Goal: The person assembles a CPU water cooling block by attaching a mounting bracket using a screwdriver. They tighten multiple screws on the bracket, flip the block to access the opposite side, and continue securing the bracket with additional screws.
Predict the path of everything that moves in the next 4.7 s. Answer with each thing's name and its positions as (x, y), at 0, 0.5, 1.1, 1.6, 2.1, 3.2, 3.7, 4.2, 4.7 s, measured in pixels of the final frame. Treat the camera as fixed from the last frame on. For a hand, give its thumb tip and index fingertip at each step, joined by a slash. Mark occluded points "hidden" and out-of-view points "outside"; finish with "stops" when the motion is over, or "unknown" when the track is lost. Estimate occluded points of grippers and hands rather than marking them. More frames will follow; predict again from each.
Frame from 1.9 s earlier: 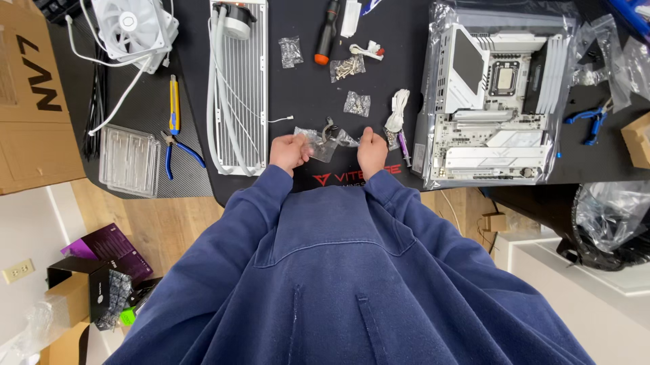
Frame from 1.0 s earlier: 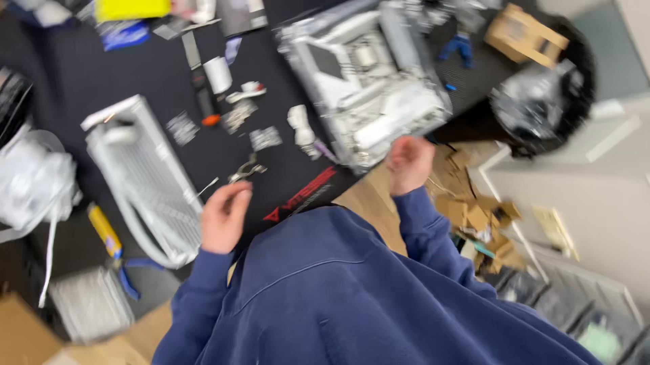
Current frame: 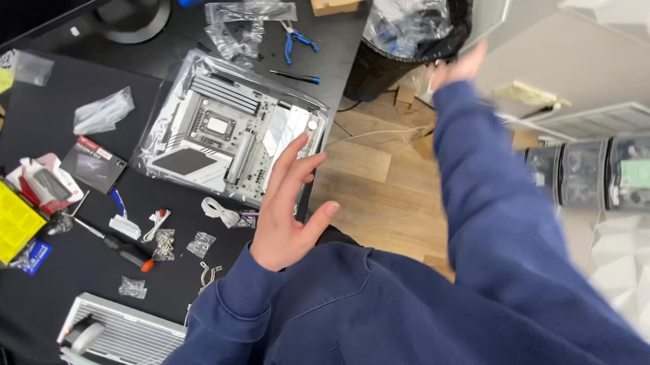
small clear bag of screws: (214, 296) (214, 296) (214, 296) (213, 298) (222, 304) (213, 311) (223, 278) (218, 280) (240, 254)
left hand: (336, 202)/(324, 156) (267, 290)/(256, 266) outside outside (189, 364)/(184, 357) (184, 358)/(191, 360) (201, 303)/(215, 305) (209, 303)/(216, 300) (199, 307)/(207, 308)
right hand: (486, 52)/(462, 61) (353, 217)/(353, 217) (243, 262)/(241, 263) (208, 309)/(198, 302) (216, 319)/(210, 315) (185, 324)/(200, 328) (205, 274)/(223, 276) (192, 291)/(214, 289) (218, 259)/(234, 259)

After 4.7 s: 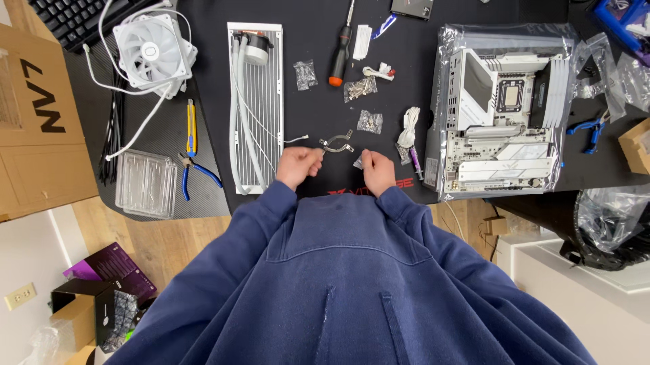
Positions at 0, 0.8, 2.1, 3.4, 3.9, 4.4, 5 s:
small clear bag of screws: (360, 162) (368, 167) (376, 223) hidden hidden hidden hidden
left hand: (320, 154)/(322, 161) (333, 116)/(328, 130) (369, 235)/(352, 233) (495, 260)/(487, 264) (450, 255)/(444, 255) (300, 233)/(301, 235) (267, 214)/(269, 218)
right hand: (366, 150)/(364, 163) (368, 159)/(367, 175) (365, 211)/(364, 227) outside/(635, 261) (442, 242)/(440, 243) (410, 226)/(411, 225) (377, 181)/(375, 175)

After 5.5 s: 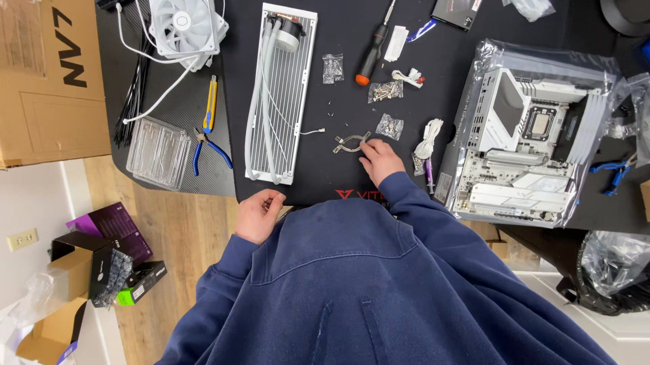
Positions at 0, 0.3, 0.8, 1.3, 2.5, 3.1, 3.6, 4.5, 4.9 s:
curved metal mounting bracket: (349, 149) (346, 157) hidden hidden (167, 173) (170, 233) (172, 235) (170, 244) (150, 246)
CPU water cooling block with copper plate: (287, 36) (287, 36) (287, 36) (287, 36) (271, 147) (239, 214) (233, 224) (232, 233) (207, 229)
left hand: (280, 196)/(283, 199) (301, 189)/(302, 190) (342, 183)/(343, 163) (293, 170)/(292, 169) (160, 175)/(165, 164) (156, 239)/(168, 210) (158, 232)/(170, 216) (155, 239)/(166, 225) (142, 238)/(145, 227)
right hand: (363, 158)/(362, 144) (357, 163)/(361, 161) (350, 167)/(352, 164) (296, 156)/(292, 144) (212, 206)/(223, 130) (194, 276)/(191, 194) (183, 289)/(173, 212) (185, 295)/(174, 216) (265, 211)/(267, 157)

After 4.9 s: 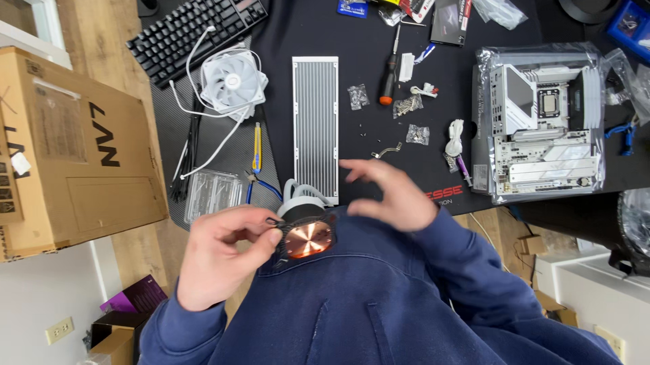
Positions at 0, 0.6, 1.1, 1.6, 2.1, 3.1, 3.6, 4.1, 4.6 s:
curved metal mounting bracket: (279, 243) (280, 238) (289, 216) (284, 205) (288, 205) (295, 201) (293, 201) (293, 199) (298, 191)
CPU water cooling block with copper plate: (307, 233) (307, 221) (316, 194) (308, 184) (312, 185) (318, 180) (317, 181) (317, 179) (321, 171)
small silver hex key: (412, 23) (412, 23) (412, 23) (409, 13) (411, 6) (410, 14) (409, 15) (409, 22) (409, 22)
left hand: (278, 233)/(279, 223) (275, 227)/(274, 218) (285, 205)/(281, 201) (277, 197)/(277, 195) (280, 196)/(284, 194) (287, 191)/(289, 191) (286, 192)/(289, 194) (286, 190)/(284, 190) (293, 183)/(291, 182)
right hand: (352, 209)/(346, 161) (380, 137)/(385, 139) (400, 41)/(398, 46) (404, 19)/(400, 21) (394, 22)/(402, 26) (400, 27)/(406, 30) (394, 33)/(400, 33) (392, 35)/(397, 42) (380, 68)/(394, 76)

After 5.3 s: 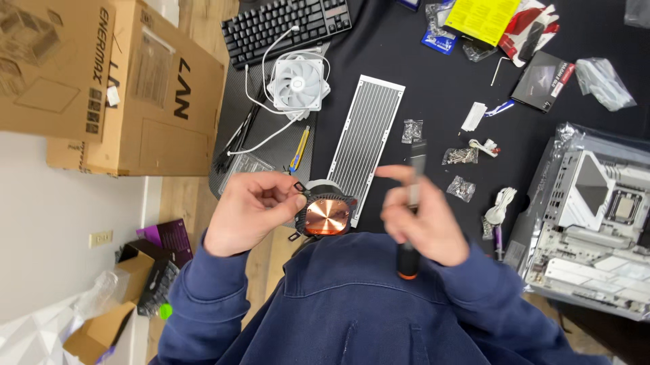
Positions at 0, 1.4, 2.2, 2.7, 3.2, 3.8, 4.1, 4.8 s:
curved metal mounting bracket: (301, 211) (289, 246) (292, 213) (317, 227) (327, 237) (332, 243) (334, 243) (335, 239)
CPU water cooling block with copper plate: (327, 212) (317, 250) (317, 216) (333, 220) (339, 227) stops
black and orange screwdriver: (411, 218) (352, 286) (361, 307) (361, 311) (369, 327) (363, 333) (364, 336) (365, 329)
left hand: (300, 200)/(301, 192) (291, 244)/(292, 230) (292, 211)/(292, 200) (316, 224)/(315, 218) (325, 232)/(325, 233) (329, 239)/(331, 239) stops
right hand: (389, 204)/(381, 176) (316, 253)/(346, 269) (348, 262)/(346, 237) (370, 286)/(355, 282) (372, 283)/(361, 314) (363, 285)/(352, 312) (363, 286)/(352, 314) (364, 283)/(354, 309)

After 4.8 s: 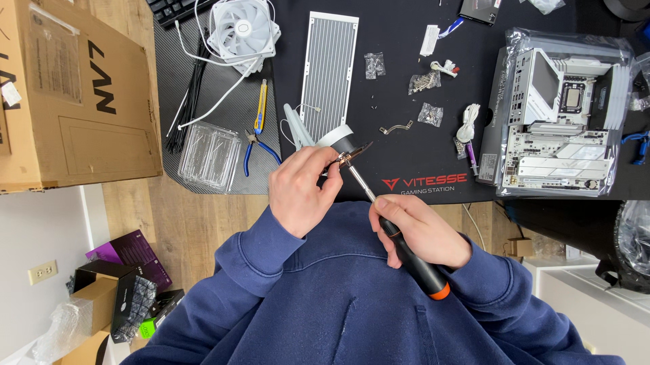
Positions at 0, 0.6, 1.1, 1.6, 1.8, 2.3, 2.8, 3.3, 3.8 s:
black and orange screwdriver: (397, 234) (398, 231) (396, 232) (388, 232) (388, 232) (387, 231) (385, 230) (384, 229) (392, 230)
right hand: (377, 201)/(373, 231) (378, 199)/(374, 227) (377, 198)/(373, 227) (367, 203)/(366, 219) (365, 201)/(364, 219) (368, 198)/(366, 205) (371, 196)/(363, 204) (367, 197)/(363, 203) (368, 190)/(360, 205)

